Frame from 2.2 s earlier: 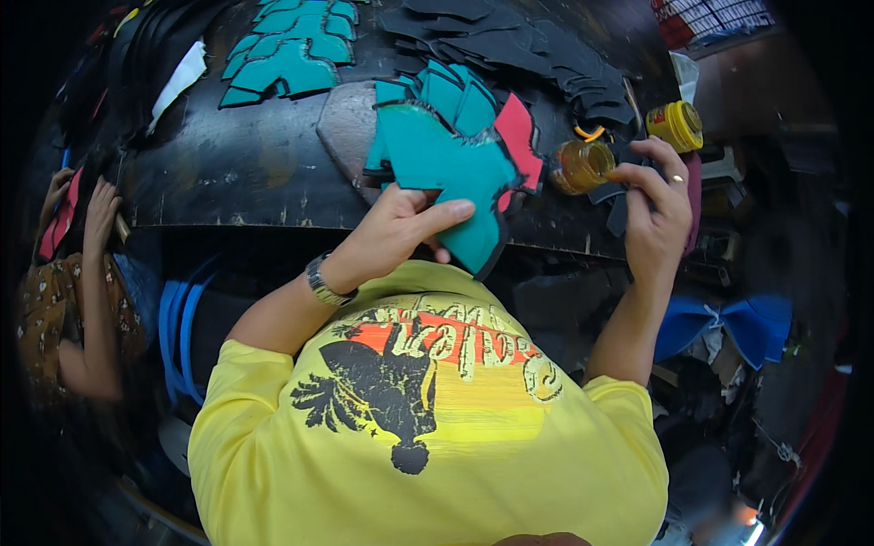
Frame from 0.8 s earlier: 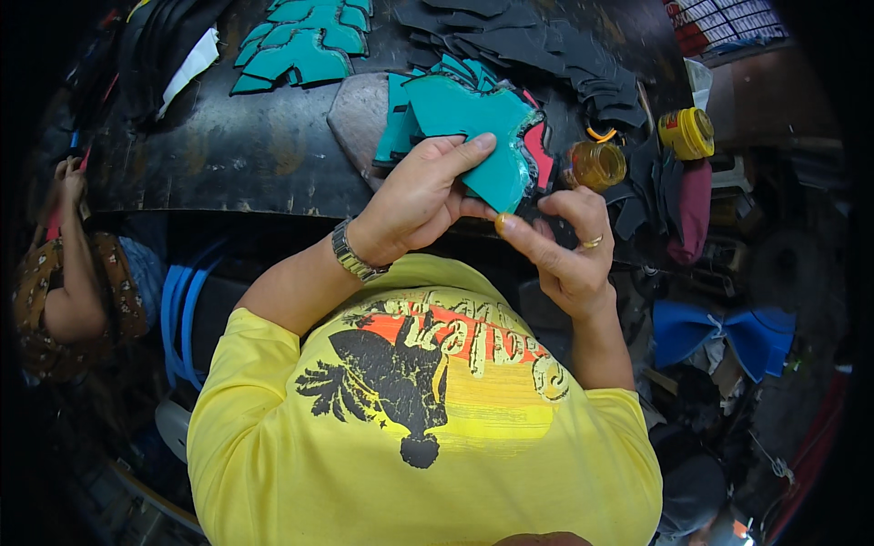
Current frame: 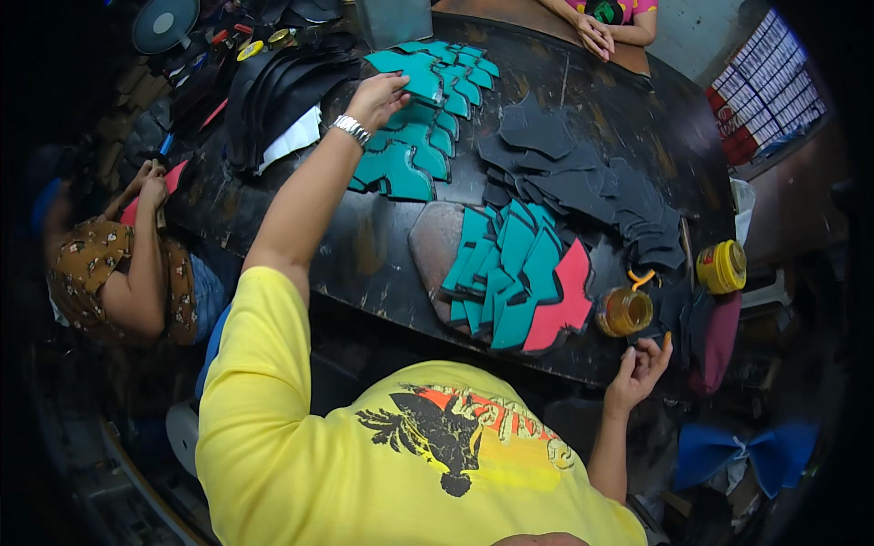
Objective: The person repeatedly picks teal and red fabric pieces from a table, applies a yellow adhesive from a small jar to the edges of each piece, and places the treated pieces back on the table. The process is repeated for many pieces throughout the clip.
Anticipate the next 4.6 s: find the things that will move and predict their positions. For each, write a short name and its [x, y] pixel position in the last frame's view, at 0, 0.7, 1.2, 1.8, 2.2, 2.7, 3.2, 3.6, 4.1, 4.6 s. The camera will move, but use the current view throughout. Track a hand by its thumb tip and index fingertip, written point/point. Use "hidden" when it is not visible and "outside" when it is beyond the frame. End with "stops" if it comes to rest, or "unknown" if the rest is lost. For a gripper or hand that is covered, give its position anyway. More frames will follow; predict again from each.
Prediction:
red fabric piece: [567, 298] [567, 298] [567, 298] [594, 291] [565, 340] [560, 352] [557, 350] [556, 343] [500, 341] [517, 304]
left hand: [408, 77]/[402, 74] [411, 48]/[400, 54] [563, 283]/[561, 232] [583, 298]/[600, 256] [576, 328]/[587, 311] [575, 342]/[597, 310] [574, 325]/[600, 299] [563, 313]/[594, 295] [503, 375]/[524, 341] [529, 332]/[542, 315]
right hand: [629, 352]/[666, 337] [623, 354]/[662, 334] [677, 328]/[660, 309] [678, 290]/[667, 278] [648, 346]/[642, 320] [614, 340]/[613, 311] [585, 367]/[586, 346] [581, 374]/[585, 359] [648, 325]/[647, 306] [608, 344]/[603, 313]

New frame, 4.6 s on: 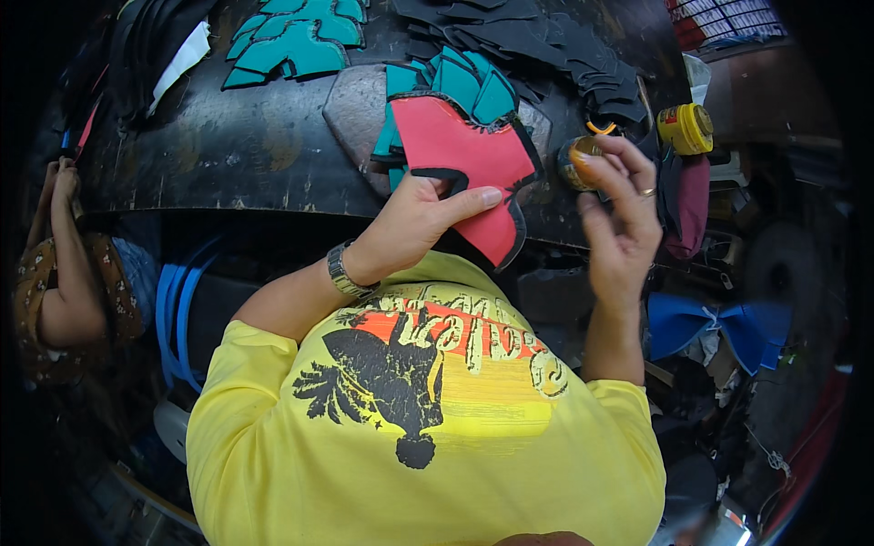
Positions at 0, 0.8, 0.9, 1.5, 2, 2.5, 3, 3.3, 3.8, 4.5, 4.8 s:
red fabric piece: [471, 161] [487, 162] [489, 162] [504, 156] [509, 151] [497, 132] outside outside outside outside outside
teal fabric piece: [494, 98] [494, 98] [494, 98] [494, 98] [494, 98] [494, 98] [494, 98] [494, 98] [494, 98] [494, 98] [504, 153]
left hand: [492, 196]/[502, 175] [488, 165]/[512, 183] [489, 163]/[514, 188] [506, 196]/[520, 187] [511, 192]/[526, 181] [508, 168]/[521, 153] [390, 28]/[409, 25] outside outside [498, 131]/[484, 76] [495, 138]/[506, 82]
right hand: [587, 202]/[579, 163] [533, 213]/[511, 176] [532, 218]/[511, 185] [550, 226]/[532, 203] [551, 213]/[535, 178] [554, 223]/[526, 205] [573, 227]/[572, 210] [603, 220]/[636, 202] [594, 224]/[624, 201] [628, 220]/[637, 189] [606, 162]/[606, 151]

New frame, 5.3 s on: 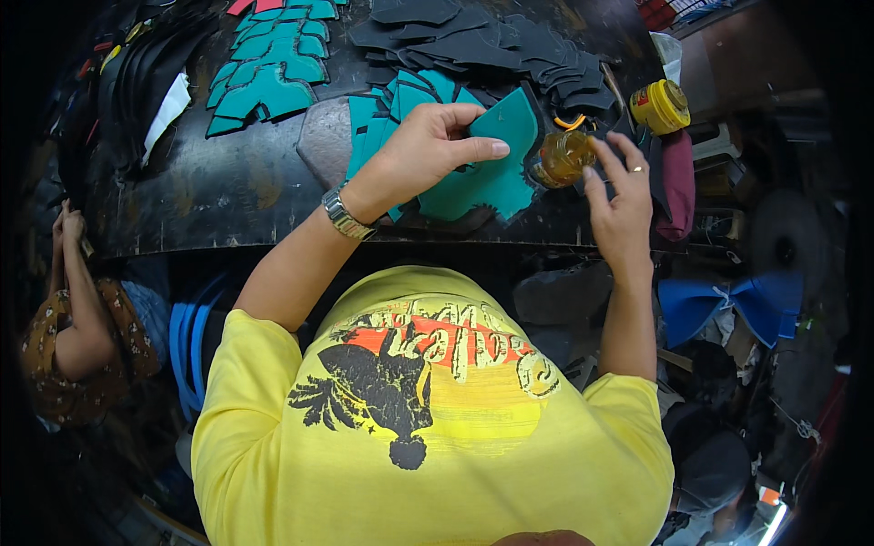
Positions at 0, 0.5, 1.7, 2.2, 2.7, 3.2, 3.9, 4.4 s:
teal fabric piece: [489, 167] [500, 215] [477, 192] [444, 195] [456, 159] [461, 158] [285, 41] [243, 25]
left hand: [500, 152]/[503, 143] [521, 199]/[529, 179] [476, 157]/[489, 143] [450, 240]/[462, 246] [486, 199]/[500, 188] [469, 176]/[493, 168] [307, 66]/[320, 55] [246, 25]/[244, 27]
right hand: [590, 171]/[595, 142] [582, 196]/[562, 151] [571, 223]/[554, 207] [596, 169]/[587, 154] [538, 202]/[527, 144] [521, 222]/[509, 182] [497, 234]/[475, 214] [500, 227]/[484, 198]

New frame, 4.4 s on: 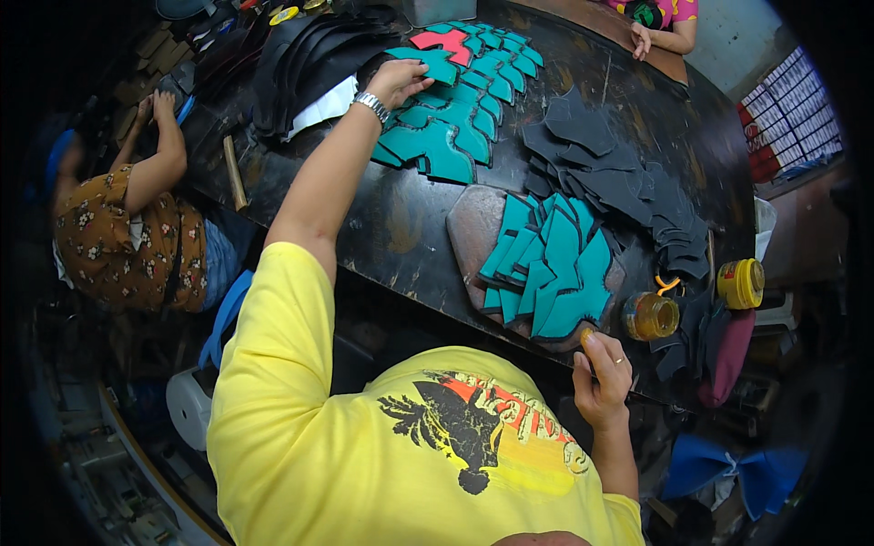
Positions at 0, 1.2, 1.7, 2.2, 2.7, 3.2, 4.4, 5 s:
teal fabric piece: [426, 63] [454, 87] [454, 87] [454, 87] hidden hidden hidden hidden
teal fabric piece: [580, 291] [587, 294] [599, 318] [584, 360] [587, 355] [581, 350] [582, 291] [587, 292]
left hand: [425, 62]/[421, 61] [584, 280]/[598, 241] [607, 299]/[620, 282] [600, 350]/[616, 332] [602, 340]/[621, 316] [600, 327]/[617, 316] [579, 328]/[592, 316] [575, 306]/[593, 306]
right hand: [581, 355]/[585, 333] [663, 313]/[667, 304] [666, 336]/[678, 311] [645, 363]/[646, 328] [629, 362]/[641, 335] [596, 379]/[603, 363] [627, 348]/[639, 311] [599, 349]/[605, 306]

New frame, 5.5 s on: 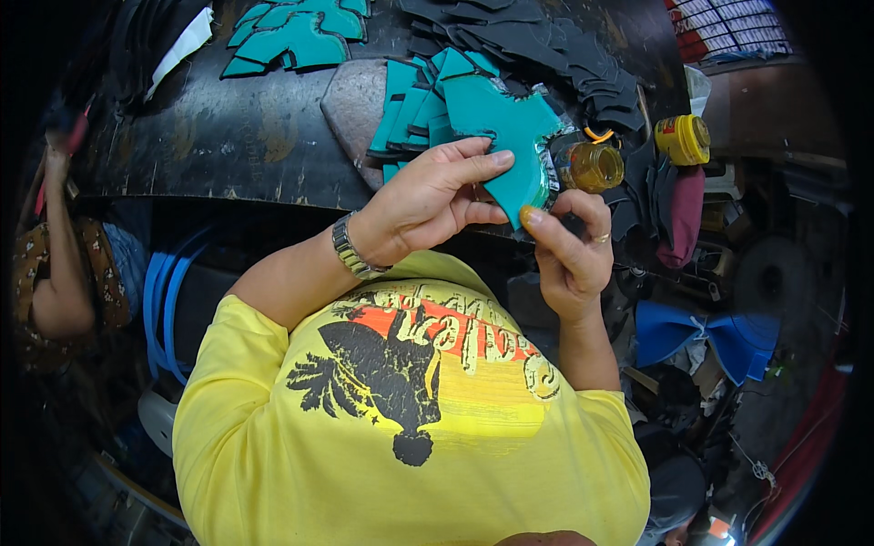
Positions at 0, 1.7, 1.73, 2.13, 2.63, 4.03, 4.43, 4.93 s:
teal fabric piece: hidden [498, 153] [498, 153] [498, 153] [516, 162] [525, 201] stops
left hand: [499, 147]/[523, 152] [467, 96]/[458, 56] [475, 111]/[463, 63] [486, 156]/[477, 69] [511, 168]/[498, 83] [543, 172]/[558, 146] [537, 165]/[556, 143] [529, 166]/[549, 150]
right hand: [530, 232]/[522, 212] [601, 210]/[593, 172] [614, 202]/[603, 168] [605, 169]/[607, 161] [617, 179]/[628, 157] [587, 203]/[588, 162] [551, 227]/[554, 200] [546, 232]/[551, 212]

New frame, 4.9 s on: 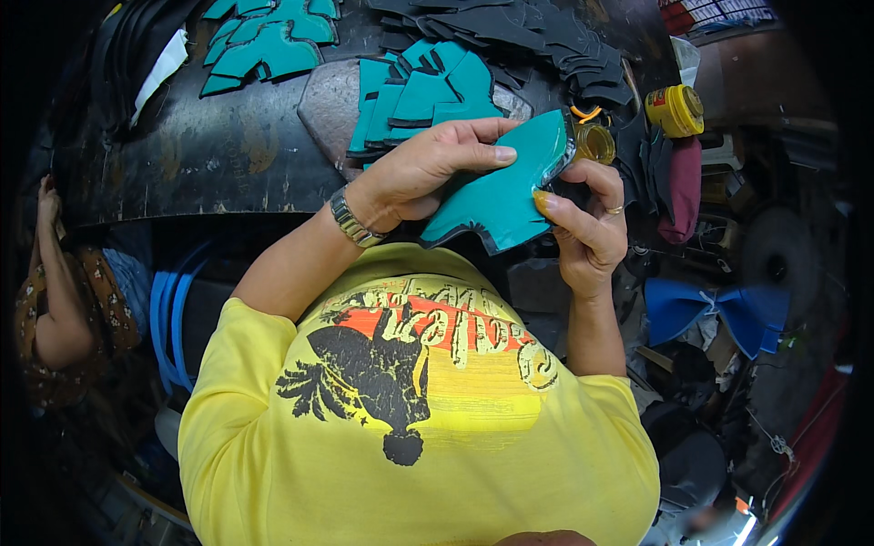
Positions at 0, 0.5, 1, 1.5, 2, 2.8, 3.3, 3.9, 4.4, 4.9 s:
teal fabric piece: [508, 184] [498, 174] [497, 149] [483, 157] [481, 145] [489, 145] [481, 129] [268, 89] [243, 18] [237, 19]
left hand: [510, 151]/[532, 132] [498, 137]/[518, 119] [494, 145]/[493, 110] [492, 185]/[496, 165] [487, 169]/[490, 156] [475, 152]/[500, 142] [461, 132]/[489, 130] [267, 97]/[268, 91] [237, 21]/[227, 25] [230, 35]/[194, 38]
right hand: [536, 217]/[536, 197] [556, 207]/[546, 197] [540, 202]/[598, 138] [617, 174]/[627, 139] [626, 176]/[615, 152] [536, 202]/[520, 157] [529, 220]/[517, 198] [494, 198]/[495, 172] [484, 201]/[494, 171] [480, 204]/[493, 169]

